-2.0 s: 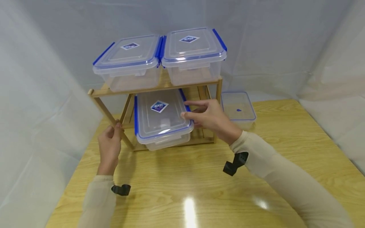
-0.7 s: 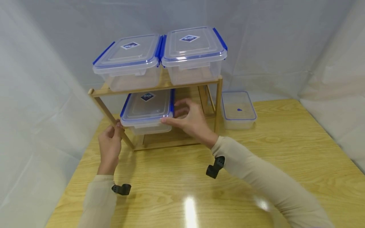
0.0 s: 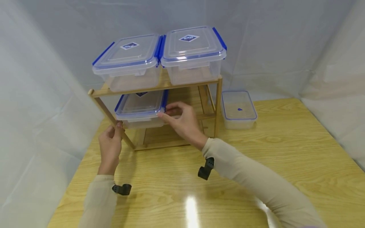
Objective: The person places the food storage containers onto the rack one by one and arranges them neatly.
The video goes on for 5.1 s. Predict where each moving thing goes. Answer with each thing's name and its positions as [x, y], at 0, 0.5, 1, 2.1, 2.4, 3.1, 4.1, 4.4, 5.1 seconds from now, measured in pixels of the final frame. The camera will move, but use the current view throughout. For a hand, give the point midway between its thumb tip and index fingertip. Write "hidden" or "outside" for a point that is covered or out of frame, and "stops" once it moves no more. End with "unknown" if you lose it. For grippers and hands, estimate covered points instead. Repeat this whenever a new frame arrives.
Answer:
right hand: [159, 112] [161, 112] [187, 120] [245, 106] [248, 106] [248, 108] [243, 109] stops

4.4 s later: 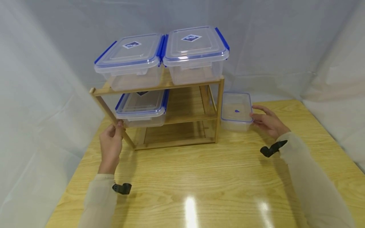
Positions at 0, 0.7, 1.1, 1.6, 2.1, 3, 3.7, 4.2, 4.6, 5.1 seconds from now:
clear container with blue rim and vent valve: [236, 111] [235, 112] [238, 113] [245, 116] [248, 125] [250, 139] [245, 147] [233, 151] [220, 153] [204, 150]
right hand: [244, 110] [245, 111] [249, 112] [256, 117] [261, 126] [267, 142] [266, 151] [255, 154] [242, 153] [227, 149]

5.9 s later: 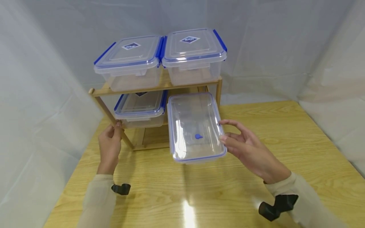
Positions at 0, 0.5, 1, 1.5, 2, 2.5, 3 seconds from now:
clear container with blue rim and vent valve: [196, 129] [194, 120] [193, 114] [192, 111] [192, 108] [188, 103] [188, 102]
right hand: [214, 130] [210, 120] [207, 113] [203, 115] [208, 117] [199, 121] [196, 122]

